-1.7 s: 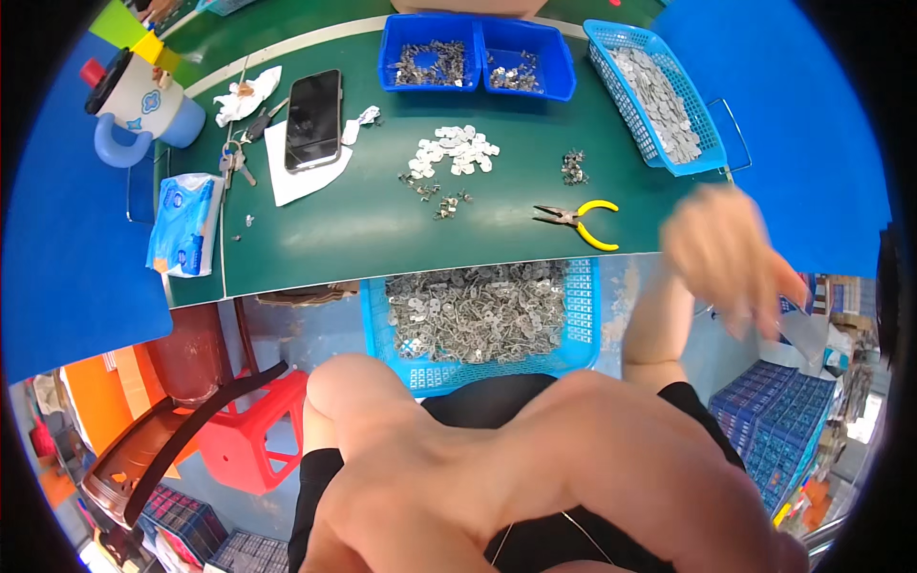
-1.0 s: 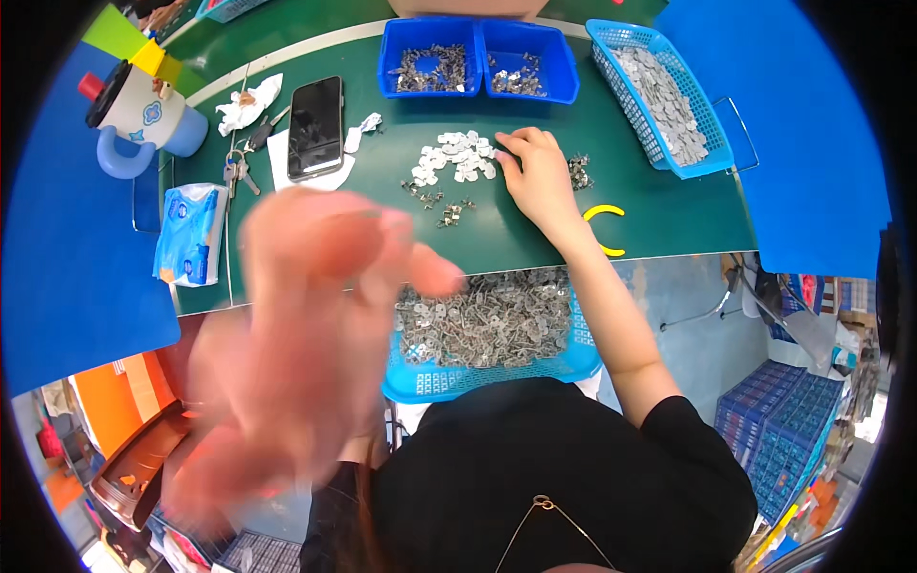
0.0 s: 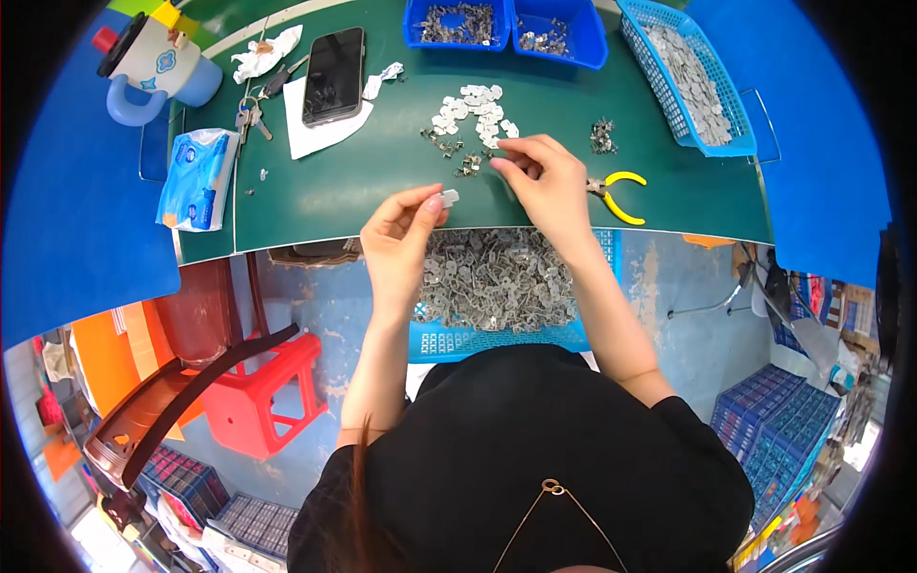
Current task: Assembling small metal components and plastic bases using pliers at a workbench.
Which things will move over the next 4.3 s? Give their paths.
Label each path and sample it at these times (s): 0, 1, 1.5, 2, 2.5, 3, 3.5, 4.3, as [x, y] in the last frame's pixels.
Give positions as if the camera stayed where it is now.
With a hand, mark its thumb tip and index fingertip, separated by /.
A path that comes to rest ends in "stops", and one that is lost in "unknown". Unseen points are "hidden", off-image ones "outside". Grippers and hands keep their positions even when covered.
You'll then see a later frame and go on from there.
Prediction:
small white plastic base: [450, 198] [480, 191] [482, 200] [499, 201] [526, 186] [538, 194] [550, 183] [551, 189]
small metal clip: hidden hidden hidden hidden hidden [615, 133] [564, 182] [555, 191]
left hand: [436, 201]/[435, 185] [480, 209]/[474, 187] [481, 215]/[471, 200] [497, 214]/[490, 191] [514, 186]/[512, 169] [528, 193]/[525, 176] [542, 192]/[533, 173] [547, 203]/[537, 180]
right hand: [501, 162]/[501, 147] [499, 205]/[494, 189] [496, 212]/[495, 200] [517, 220]/[516, 198] [605, 159]/[609, 150] [620, 142]/[621, 143] [573, 194]/[580, 166] [571, 198]/[576, 181]

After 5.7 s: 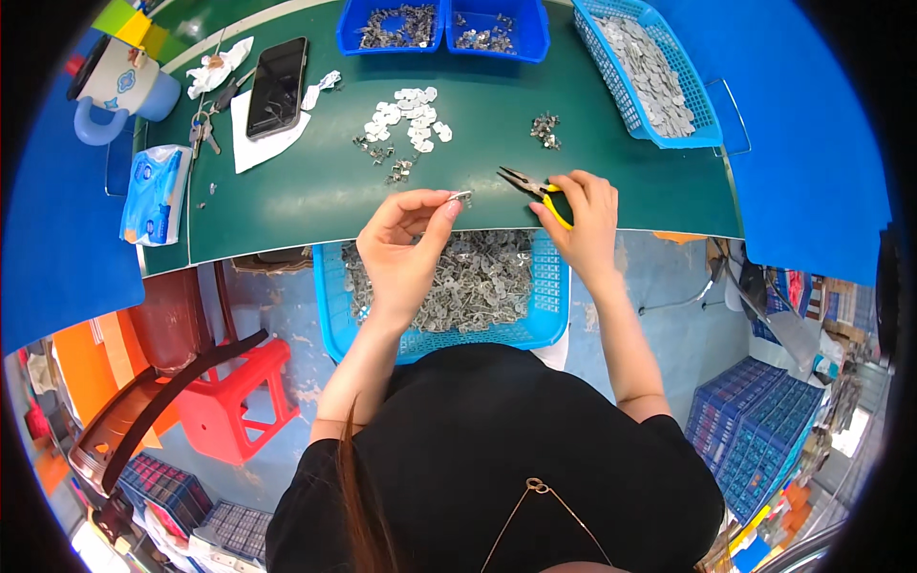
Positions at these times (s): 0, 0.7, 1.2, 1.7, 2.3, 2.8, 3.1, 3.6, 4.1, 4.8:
yellow-handled pliers: [542, 193] [530, 220] [538, 229] [543, 239] [536, 247] [548, 241] [546, 240] [548, 241] [550, 242] [532, 232]
small white plastic base: [460, 196] [462, 219] [471, 219] [473, 224] [478, 231] [472, 233] [471, 234] [474, 234] [473, 236] [457, 226]
left hand: [451, 208]/[443, 195] [451, 225]/[448, 222] [460, 227]/[454, 223] [460, 231]/[455, 227] [465, 239]/[466, 237] [463, 237]/[451, 222] [458, 238]/[453, 224] [468, 252]/[459, 226] [469, 255]/[456, 232] [456, 250]/[439, 223]
right hand: [538, 208]/[556, 174] [551, 228]/[544, 190] [562, 236]/[557, 196] [568, 242]/[565, 202] [566, 242]/[562, 212] [571, 247]/[573, 214] [566, 250]/[569, 218] [562, 250]/[576, 223] [568, 251]/[573, 217] [557, 240]/[548, 198]

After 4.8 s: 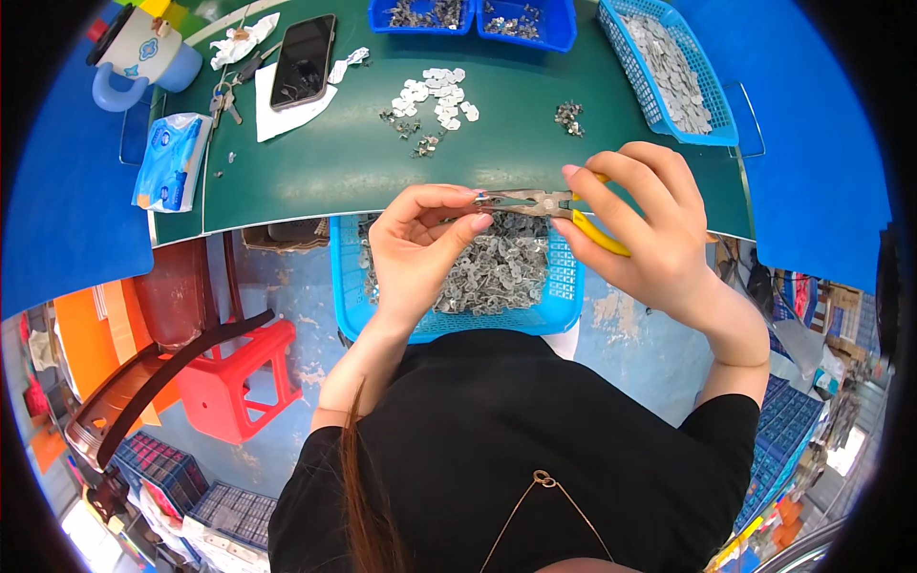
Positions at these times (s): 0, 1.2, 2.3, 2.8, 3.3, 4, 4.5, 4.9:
yellow-handled pliers: [562, 205] [544, 216] [532, 166] [544, 163] stops
small white plastic base: hidden hidden hidden [395, 129] [426, 139] [471, 159] [505, 146] [499, 151]
left hand: [481, 223]/[466, 195] [469, 218]/[475, 203] [474, 110]/[468, 101] [385, 131]/[384, 120] [413, 154]/[409, 133] [465, 179]/[453, 158] [497, 157]/[488, 143] [491, 162]/[483, 147]
right hand: [582, 218]/[578, 173] [570, 220]/[569, 190] [536, 173]/[541, 147] [453, 147]/[448, 135] [435, 149]/[433, 140] [473, 155]/[477, 149] [582, 113]/[582, 101] [591, 117]/[593, 112]

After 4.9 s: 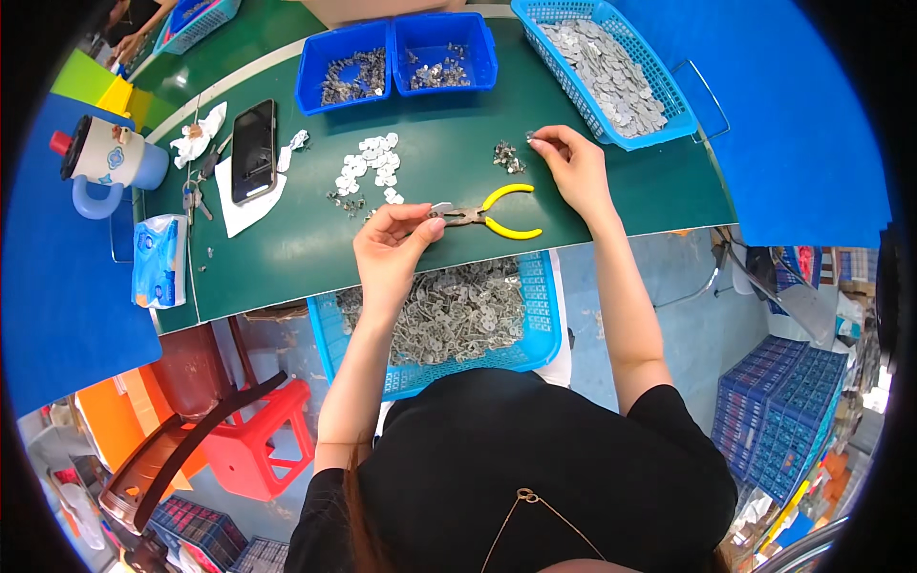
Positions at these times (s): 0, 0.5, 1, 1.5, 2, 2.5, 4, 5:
yellow-handled pliers: [480, 215] [480, 215] [480, 215] [480, 215] [482, 221] [498, 229] [496, 260] [482, 267]
small white plastic base: [441, 209] [448, 212] [444, 209] [445, 208] [438, 208] [424, 235] [426, 263] [425, 264]
small metal clip: [530, 136] [508, 169] [450, 211] hidden hidden hidden hidden hidden
left hand: [436, 222]/[427, 208] [441, 224]/[432, 208] [443, 223]/[436, 200] [438, 217]/[437, 203] [429, 216]/[428, 204] [415, 245]/[411, 234] [425, 281]/[411, 268] [428, 281]/[414, 270]
right hand: [535, 145]/[536, 139] [518, 169]/[515, 157] [467, 212]/[459, 203] [456, 218]/[447, 208] [486, 244]/[490, 199] [508, 241]/[506, 201] [520, 265]/[506, 227] [515, 274]/[490, 237]

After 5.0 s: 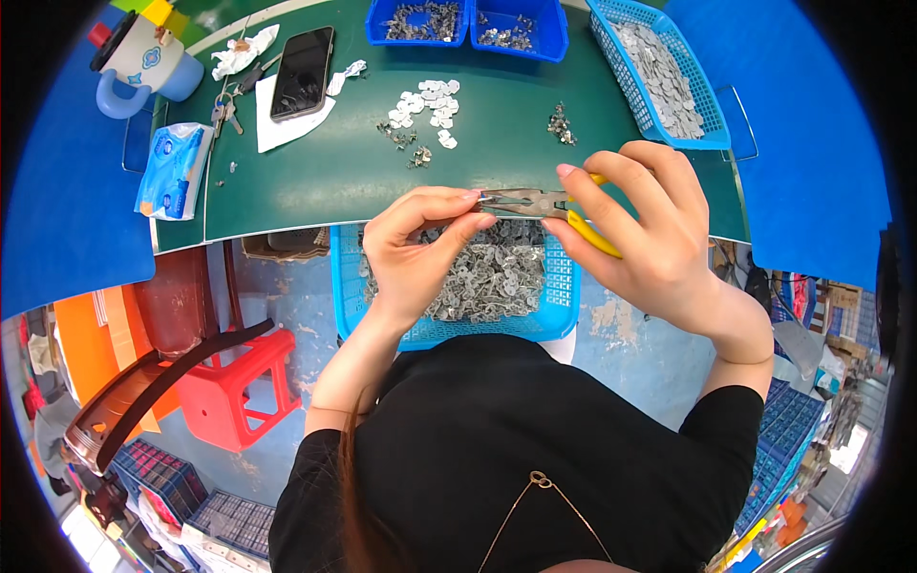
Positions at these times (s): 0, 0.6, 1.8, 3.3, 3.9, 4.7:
yellow-handled pliers: [559, 203] [551, 211] [538, 170] stops
small white plastic base: hidden hidden hidden [441, 155] [452, 152] [378, 166]
left hand: [482, 219]/[472, 204] [475, 218]/[475, 201] [441, 225]/[457, 201] [429, 166]/[428, 153] [443, 170]/[442, 154] [368, 179]/[367, 168]
right hand: [577, 224]/[574, 176] [570, 228]/[572, 189] [442, 152]/[435, 137] [489, 146]/[475, 145] [485, 149]/[470, 149] [425, 149]/[422, 139]

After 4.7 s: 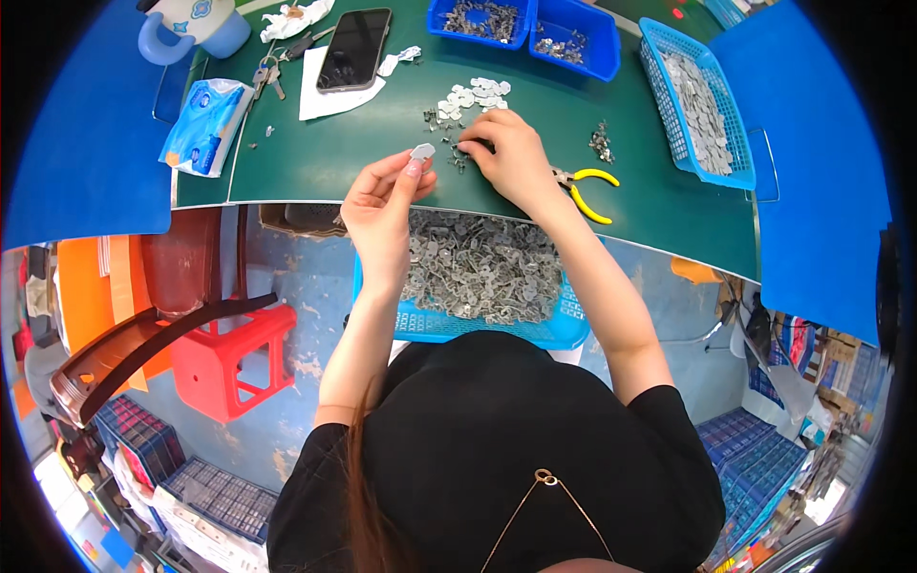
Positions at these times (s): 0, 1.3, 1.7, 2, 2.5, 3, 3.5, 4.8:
yellow-handled pliers: [572, 182] [572, 182] [572, 182] [572, 182] [572, 182] [572, 182] [572, 182] [602, 185]
small white plastic base: [423, 152] hidden [482, 161] [494, 165] [498, 165] [492, 159] [515, 164] [494, 179]
small metal clip: hidden hidden hidden hidden hidden [559, 131] [519, 165] hidden
left hand: [411, 164]/[410, 152] [480, 173]/[479, 147] [471, 169]/[467, 155] [481, 171]/[478, 158] [487, 172]/[483, 157] [483, 173]/[477, 154] [509, 180]/[501, 160] [485, 192]/[478, 185]
right hand: [467, 144]/[465, 133] [503, 177]/[484, 155] [539, 173]/[535, 149] [591, 145]/[593, 139] [607, 124]/[607, 117] [577, 136]/[576, 128] [529, 173]/[530, 165] [591, 205]/[599, 188]

